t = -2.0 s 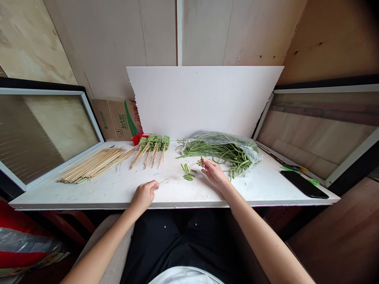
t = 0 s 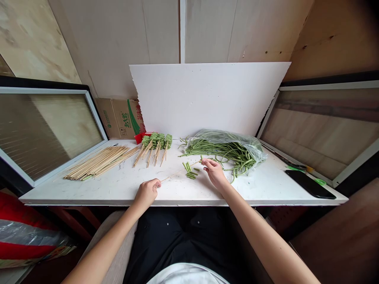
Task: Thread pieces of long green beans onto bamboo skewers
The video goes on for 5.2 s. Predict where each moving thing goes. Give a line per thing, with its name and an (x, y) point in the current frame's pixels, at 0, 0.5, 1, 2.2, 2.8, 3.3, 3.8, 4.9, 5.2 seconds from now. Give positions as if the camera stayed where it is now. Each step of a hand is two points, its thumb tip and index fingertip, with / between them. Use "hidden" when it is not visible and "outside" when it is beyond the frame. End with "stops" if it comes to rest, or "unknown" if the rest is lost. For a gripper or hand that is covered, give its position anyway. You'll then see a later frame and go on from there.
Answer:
green bean piece: (201, 159) (201, 160) (193, 163) (192, 166) (191, 163) (190, 163) (191, 165) stops
green bean piece: (196, 169) (196, 169) hidden hidden (197, 170) (204, 159) stops
right hand: (203, 160)/(202, 161) (202, 160)/(201, 162) (195, 164)/(195, 168) (192, 171)/(192, 173) (198, 169)/(198, 169) (205, 159)/(204, 157) (207, 158)/(204, 159) (206, 159)/(203, 161) (204, 160)/(203, 162)

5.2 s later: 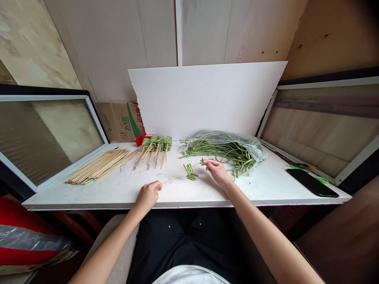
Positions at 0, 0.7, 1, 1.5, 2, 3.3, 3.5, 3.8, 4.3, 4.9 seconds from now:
green bean piece: (203, 161) (203, 161) (199, 163) (193, 167) stops
green bean piece: (194, 175) (194, 175) (194, 175) (195, 175) (195, 174) (204, 160) stops
right hand: (204, 161)/(203, 163) (205, 160)/(204, 163) (200, 164)/(201, 166) (194, 167)/(194, 170) (195, 174)/(196, 176) (206, 159)/(203, 163) stops

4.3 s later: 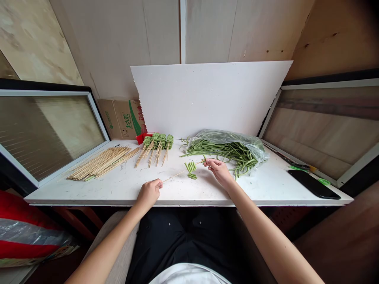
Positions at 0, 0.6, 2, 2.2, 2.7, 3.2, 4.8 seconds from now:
green bean piece: (205, 159) (204, 159) (195, 161) stops
green bean piece: (192, 174) (192, 174) (192, 174) (193, 173) (205, 159) (205, 159) hidden
right hand: (207, 160)/(205, 164) (206, 160)/(204, 162) (191, 173)/(192, 176) (190, 173)/(192, 175) (206, 159)/(204, 160) (208, 159)/(204, 161) (176, 217)/(167, 215)

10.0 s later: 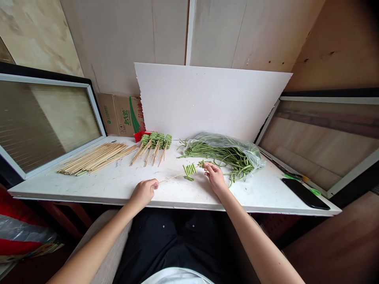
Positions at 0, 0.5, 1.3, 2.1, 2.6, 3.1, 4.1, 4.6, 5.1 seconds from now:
green bean piece: (204, 164) (204, 165) (197, 167) (195, 164) (194, 164) (196, 166) stops
green bean piece: (189, 177) (189, 177) (189, 177) (191, 176) (198, 168) (204, 166) stops
right hand: (206, 164)/(203, 165) (205, 165)/(203, 167) (200, 166)/(198, 171) (192, 176)/(190, 177) (198, 170)/(196, 170) (207, 164)/(204, 166) stops

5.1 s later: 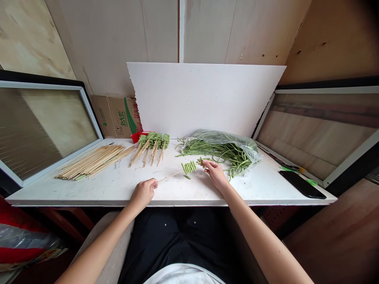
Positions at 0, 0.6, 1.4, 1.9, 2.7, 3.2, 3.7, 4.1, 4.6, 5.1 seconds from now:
green bean piece: (202, 162) (200, 161) (200, 161) (198, 163) (194, 160) (195, 161) (196, 164) stops
green bean piece: (187, 177) (187, 177) (187, 177) (187, 177) (187, 176) (204, 163) stops
right hand: (204, 161)/(201, 163) (202, 161)/(199, 162) (201, 162)/(199, 163) (199, 163)/(197, 166) (185, 176)/(186, 177) (203, 162)/(201, 162) (206, 159)/(204, 163) (204, 160)/(202, 163) stops

